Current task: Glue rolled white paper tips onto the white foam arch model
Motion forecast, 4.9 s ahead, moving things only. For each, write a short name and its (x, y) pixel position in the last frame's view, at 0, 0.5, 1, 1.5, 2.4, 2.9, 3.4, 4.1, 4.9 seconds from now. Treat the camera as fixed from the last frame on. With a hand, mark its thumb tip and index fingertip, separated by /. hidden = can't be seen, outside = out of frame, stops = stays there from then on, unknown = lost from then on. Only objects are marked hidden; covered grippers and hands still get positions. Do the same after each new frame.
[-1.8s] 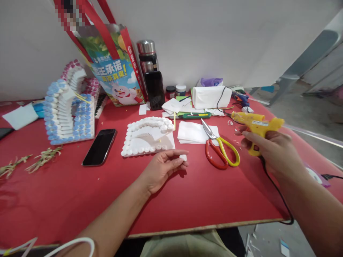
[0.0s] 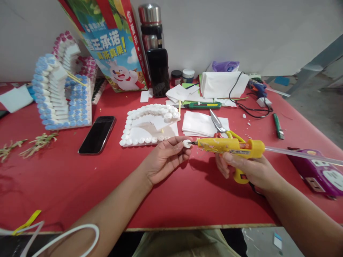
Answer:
yellow hot glue gun: (237, 151) (238, 150) (239, 150) (239, 151) (243, 147) (281, 125) (268, 126) stops
rolled white paper tip: (187, 143) (186, 143) (186, 142) (186, 142) (184, 138) (189, 144) (191, 149) (189, 155) (187, 154)
left hand: (187, 145)/(189, 141) (186, 146)/(186, 139) (186, 146)/(186, 139) (185, 145)/(185, 138) (183, 142)/(183, 137) (187, 146)/(188, 140) (191, 152)/(192, 141) (190, 157)/(189, 156) (191, 157)/(186, 157)
right hand: (222, 155)/(227, 173) (222, 154)/(231, 173) (223, 155)/(231, 174) (222, 157)/(231, 175) (226, 151)/(232, 170) (259, 121)/(253, 124) (254, 133)/(256, 136) (200, 168)/(198, 156) (195, 162)/(191, 155)

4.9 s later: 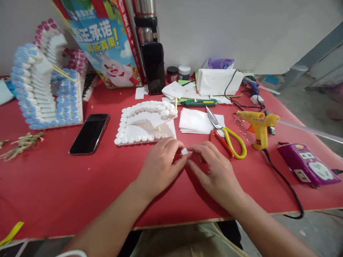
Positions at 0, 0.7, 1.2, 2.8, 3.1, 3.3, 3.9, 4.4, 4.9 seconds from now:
rolled white paper tip: (184, 151) (196, 149) (183, 126) (171, 135) (171, 135) (171, 135) hidden hidden hidden
left hand: (189, 154)/(183, 154) (178, 143)/(178, 147) (148, 132)/(151, 133) unknown
right hand: (192, 159)/(189, 152) (196, 151)/(196, 151) (182, 132)/(184, 128) (172, 138)/(170, 136) (172, 138)/(169, 137) (173, 141)/(169, 133) (173, 139)/(170, 135) (168, 138)/(164, 135) (165, 138)/(165, 137)

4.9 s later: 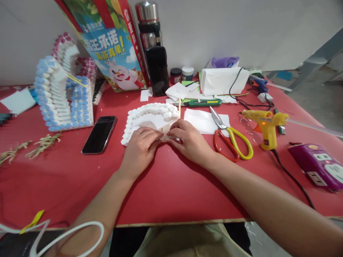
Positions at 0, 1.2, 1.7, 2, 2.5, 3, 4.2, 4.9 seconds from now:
white foam arch model: (151, 121) (151, 121) (151, 121) (151, 121) (151, 121) (151, 121) (151, 121) (153, 129)
left hand: (161, 140)/(166, 137) (165, 140)/(170, 136) (166, 142)/(170, 133) (166, 144)/(175, 132) (165, 145)/(176, 135) (186, 182)/(192, 177) (111, 146)/(104, 141) (127, 150)/(126, 144)
right hand: (169, 138)/(168, 138) (173, 139)/(172, 138) (178, 137)/(175, 132) (188, 127)/(183, 127) (188, 128)/(183, 128) (187, 130)/(176, 128) (180, 130)/(176, 125) (185, 122)/(183, 131)

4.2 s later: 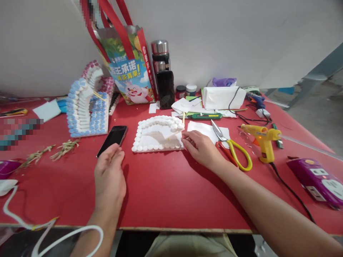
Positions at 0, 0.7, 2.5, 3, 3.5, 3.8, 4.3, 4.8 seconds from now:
white foam arch model: (159, 133) (162, 139) (170, 143) (169, 144) (165, 153) (161, 143) (166, 132) (149, 138)
left hand: (125, 152)/(120, 147) (138, 157)/(137, 151) (148, 167)/(149, 159) (146, 165)/(147, 157) (134, 165)/(137, 156) (122, 149)/(126, 144) (154, 160)/(154, 147) (151, 155)/(145, 139)
right hand: (184, 140)/(181, 136) (189, 133)/(187, 142) (193, 137)/(196, 138) (193, 139)/(191, 136) (190, 137)/(194, 145) (190, 138)/(193, 140) (181, 145)/(179, 143) (176, 152)/(174, 159)

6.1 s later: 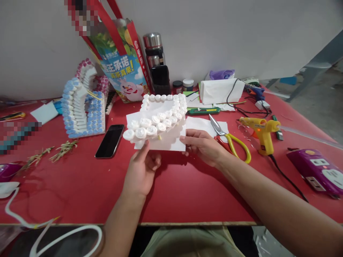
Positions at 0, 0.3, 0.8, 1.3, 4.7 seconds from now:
white foam arch model: (158, 124) (160, 121) (169, 116) (160, 129) (153, 133)
left hand: (153, 141)/(154, 143) (171, 139)/(173, 143) (174, 162)/(171, 183) (154, 168)/(151, 167) outside
right hand: (179, 138)/(180, 143) (181, 138)/(178, 140) (185, 132)/(189, 137) (179, 141)/(190, 145) (297, 236)/(283, 210)

